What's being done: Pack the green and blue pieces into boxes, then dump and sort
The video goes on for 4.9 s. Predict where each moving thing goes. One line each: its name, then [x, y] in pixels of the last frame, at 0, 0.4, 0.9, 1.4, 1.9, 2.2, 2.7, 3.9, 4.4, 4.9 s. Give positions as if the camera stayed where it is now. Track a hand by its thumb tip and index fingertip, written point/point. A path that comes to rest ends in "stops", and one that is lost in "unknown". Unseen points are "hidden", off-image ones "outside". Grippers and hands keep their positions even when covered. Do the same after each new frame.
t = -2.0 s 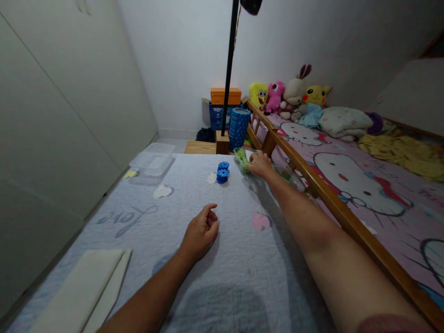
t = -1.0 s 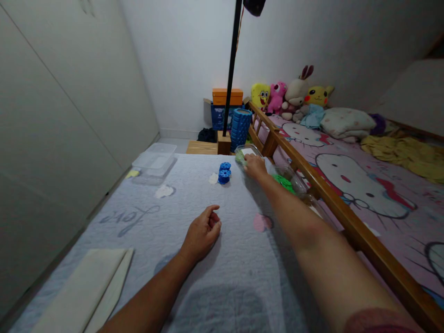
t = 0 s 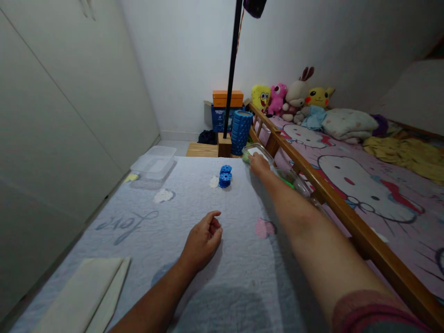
clear box of lime-green pieces: [255, 154] [268, 155] [275, 158] [275, 158] [275, 157] [274, 158] [275, 159] [274, 158] [274, 159] [277, 161]
right hand: [253, 163]/[248, 161] [262, 162]/[259, 160] [269, 164]/[267, 160] [272, 163]/[269, 159] [270, 159]/[268, 155] [274, 159]/[275, 154] [275, 161]/[273, 160] [275, 161]/[274, 160] [273, 160]/[273, 158] [242, 183]/[241, 175]

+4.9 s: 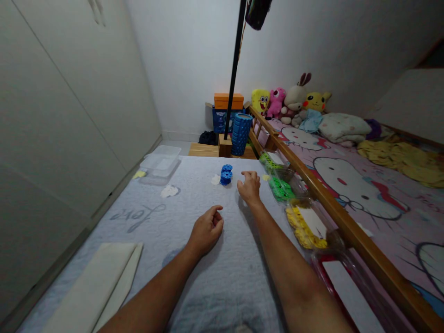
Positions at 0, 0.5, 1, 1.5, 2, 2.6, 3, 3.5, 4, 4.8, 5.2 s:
empty clear plastic box: [161, 166] [161, 166] [161, 166] [161, 166] [162, 164] [161, 163] [161, 163] [163, 162] [163, 164] [198, 210] [209, 224]
clear plastic lid: [161, 159] [161, 159] [161, 159] [161, 159] [162, 158] [162, 157] [161, 157] [163, 157] [163, 160] [198, 206] [209, 220]
left hand: [222, 221]/[224, 211] [221, 219]/[225, 213] [206, 200]/[208, 197] [169, 175]/[150, 161] [170, 174]/[146, 158] [170, 171]/[149, 160] [172, 171]/[151, 160] [174, 169]/[158, 160] [170, 169]/[164, 163] [195, 225]/[193, 210] [204, 251]/[205, 236]
right hand: [241, 181]/[241, 174] [240, 206]/[238, 200] [241, 206]/[237, 203] [242, 206]/[238, 202] [280, 184]/[283, 182] [280, 185]/[277, 184] [280, 186]/[277, 185] [281, 185]/[279, 184] [266, 187]/[265, 180] [220, 223]/[220, 218] [230, 236]/[231, 228]

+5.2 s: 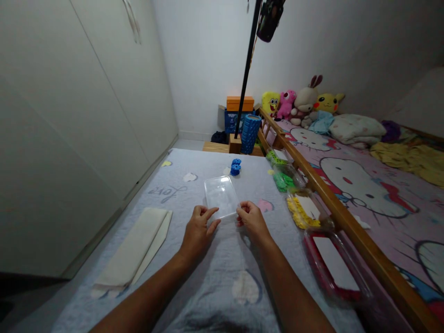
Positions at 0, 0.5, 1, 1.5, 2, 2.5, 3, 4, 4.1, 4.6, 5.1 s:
empty clear plastic box: [221, 199] [225, 202] [223, 203] [223, 202] [222, 204] [223, 205] [223, 206] [220, 211] [220, 211] [221, 215] [221, 215]
clear plastic lid: [221, 196] [225, 199] [223, 200] [223, 199] [223, 201] [223, 203] [223, 203] [220, 205] [220, 205] [221, 212] [221, 212]
left hand: [217, 219]/[218, 209] [219, 222]/[223, 214] [219, 223]/[222, 216] [219, 224]/[223, 217] [216, 223]/[221, 216] [215, 223]/[220, 218] [217, 226]/[221, 219] [208, 214]/[204, 203] [211, 215]/[202, 202] [210, 216]/[202, 216] [211, 216]/[204, 215]
right hand: [237, 210]/[238, 206] [235, 220]/[234, 209] [229, 223]/[227, 216] [229, 223]/[226, 216] [232, 223]/[231, 219] [230, 226]/[229, 221] [231, 227]/[230, 222] [232, 210]/[234, 215] [233, 211]/[235, 214] [234, 217]/[238, 219] [235, 215]/[239, 216]

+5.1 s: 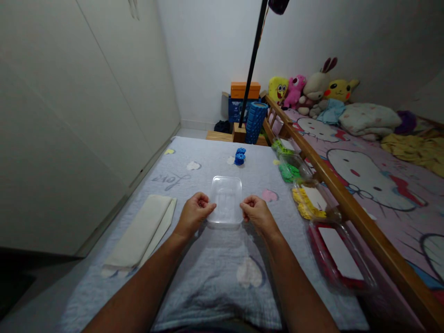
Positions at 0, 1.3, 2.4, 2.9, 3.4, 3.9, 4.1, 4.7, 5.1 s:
left hand: [216, 204]/[208, 202] [240, 223]/[244, 221] [239, 225]/[243, 227] [240, 225]/[242, 225] [239, 225]/[241, 222] stops
right hand: [240, 204]/[243, 205] [241, 206]/[243, 206] [235, 211]/[244, 216] [234, 211]/[244, 216] [248, 183]/[247, 189] [239, 182]/[245, 184] stops

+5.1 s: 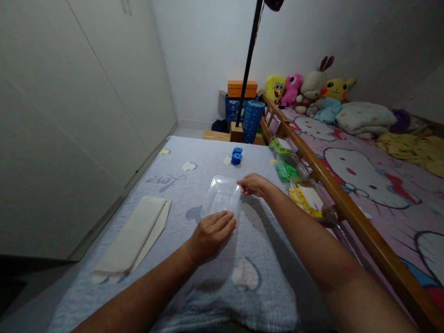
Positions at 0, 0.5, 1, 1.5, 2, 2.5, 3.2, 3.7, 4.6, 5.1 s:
left hand: [232, 228]/[236, 222] [233, 226]/[234, 226] [233, 227]/[236, 226] [234, 226]/[235, 227] [237, 225]/[237, 227] [237, 226]/[238, 228] [236, 224]/[236, 228] [236, 227]/[236, 228] [232, 226]/[226, 228] [224, 225]/[223, 228]
right hand: [234, 183]/[240, 185] [232, 212]/[238, 212] [230, 213]/[240, 211] [231, 215]/[241, 203] [240, 216]/[241, 204] [243, 218]/[243, 210] [242, 224]/[243, 212] [239, 218]/[243, 215] [232, 226]/[232, 230] [232, 225]/[232, 229]

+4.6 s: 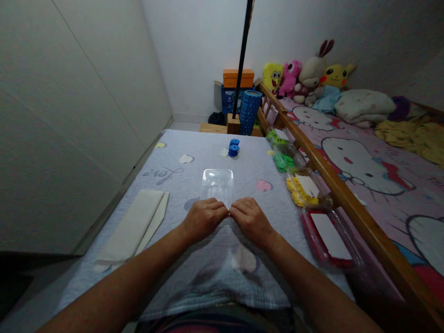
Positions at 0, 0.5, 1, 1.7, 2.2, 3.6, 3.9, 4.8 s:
empty clear plastic box: [217, 190] [218, 189] [215, 189] [215, 189] [216, 188] [225, 192] [227, 196] [232, 196]
clear plastic lid: [217, 187] [218, 186] [215, 187] [215, 186] [216, 186] [224, 187] [223, 186] [184, 153]
left hand: [229, 214]/[224, 218] [221, 214]/[220, 217] [220, 214]/[219, 219] [223, 207]/[230, 207] [226, 209]/[233, 211] [226, 213]/[235, 209] [212, 203]/[221, 196] [186, 164]/[187, 162]
right hand: [229, 215]/[229, 218] [229, 214]/[229, 218] [230, 215]/[232, 210] [226, 208]/[232, 207] [227, 210]/[235, 208] unknown

